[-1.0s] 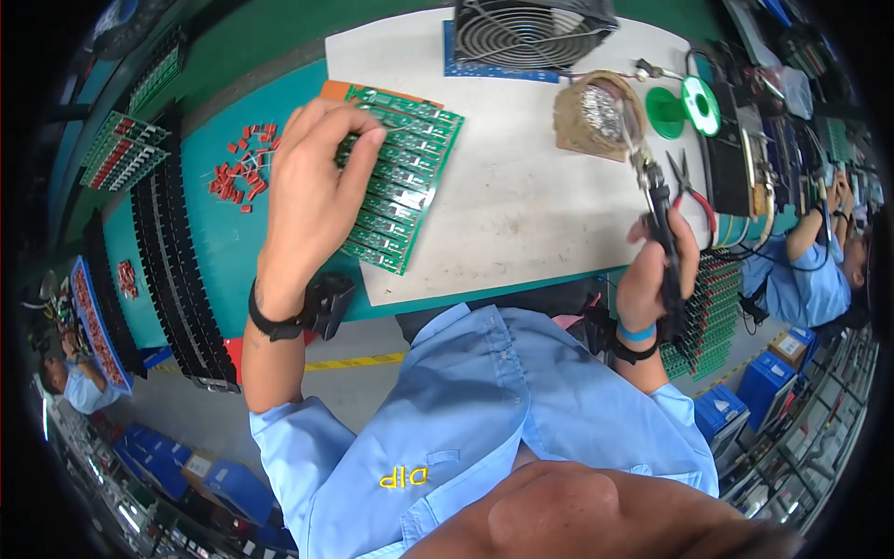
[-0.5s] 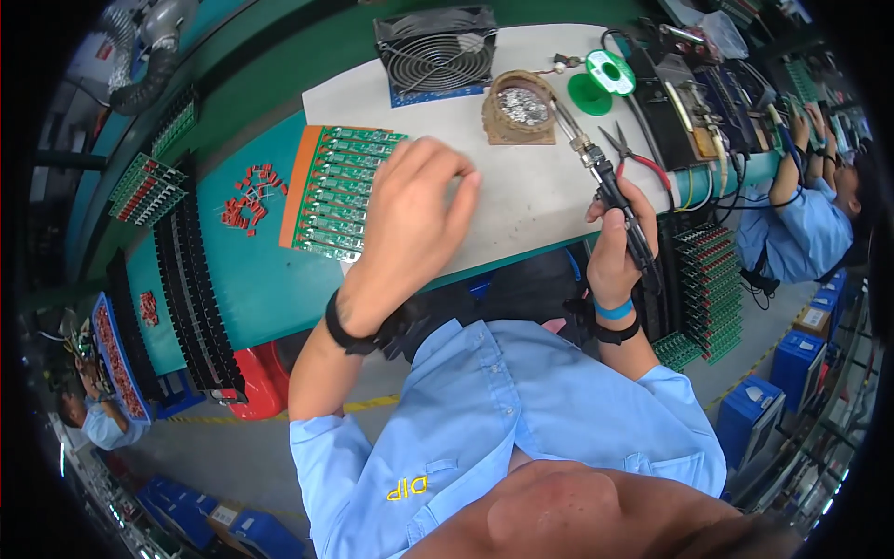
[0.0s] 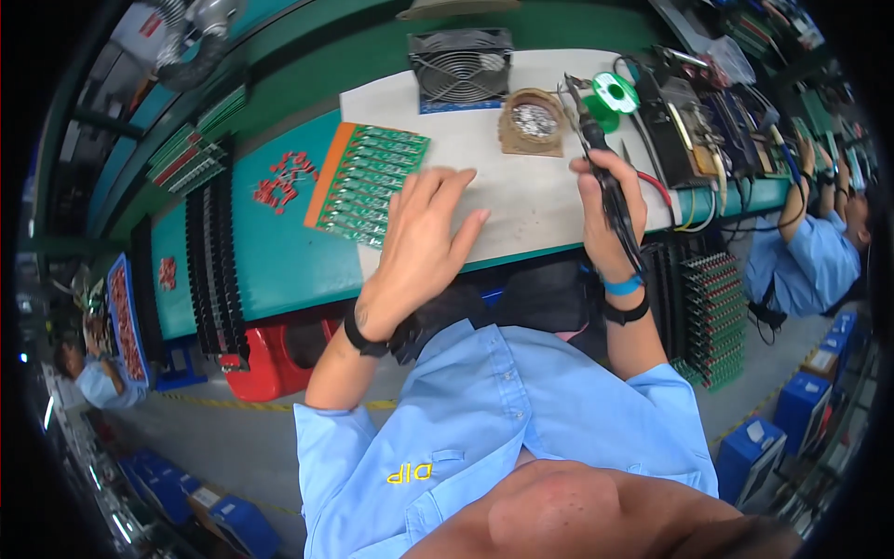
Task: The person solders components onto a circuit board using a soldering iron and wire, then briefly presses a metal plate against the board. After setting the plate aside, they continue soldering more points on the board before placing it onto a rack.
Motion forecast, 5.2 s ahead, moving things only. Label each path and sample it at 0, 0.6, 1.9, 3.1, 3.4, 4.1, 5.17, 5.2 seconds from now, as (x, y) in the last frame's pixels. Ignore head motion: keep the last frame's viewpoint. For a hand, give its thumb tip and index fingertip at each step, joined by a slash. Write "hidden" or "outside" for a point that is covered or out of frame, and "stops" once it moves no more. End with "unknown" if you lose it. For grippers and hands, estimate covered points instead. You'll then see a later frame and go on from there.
soldering iron: (601, 161) (617, 148) (592, 145) stops
green circuit board panel: (372, 183) (384, 177) (407, 190) stops
orange backing plate: (327, 175) (330, 169) (357, 214) stops
stack of green circuit boards: (221, 109) (221, 109) (221, 109) (263, 71) (262, 69) (275, 54) (285, 77) (279, 83)
left hand: (477, 215)/(470, 177) (358, 232)/(321, 204) (453, 299)/(407, 255) (244, 71)/(244, 88) (262, 77)/(255, 82) (265, 64)/(267, 65) (264, 81)/(266, 84) (258, 90)/(262, 88)
right hand: (580, 180)/(598, 147) (579, 155)/(590, 122) (615, 148)/(578, 134) (518, 222)/(523, 193) (517, 227)/(520, 199) (515, 226)/(522, 200) (519, 211)/(523, 188) (518, 210)/(521, 187)

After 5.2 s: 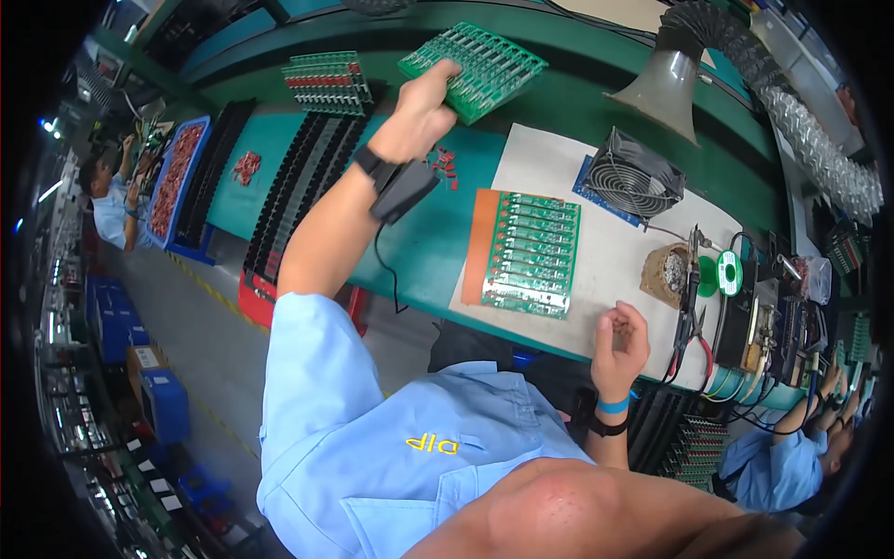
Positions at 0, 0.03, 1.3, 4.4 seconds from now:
stack of green circuit boards: (474, 70) (468, 75) (297, 156) (308, 148)
left hand: (453, 61)/(450, 63) (446, 68)/(447, 66) (262, 159)/(288, 133) (274, 156)/(297, 94)

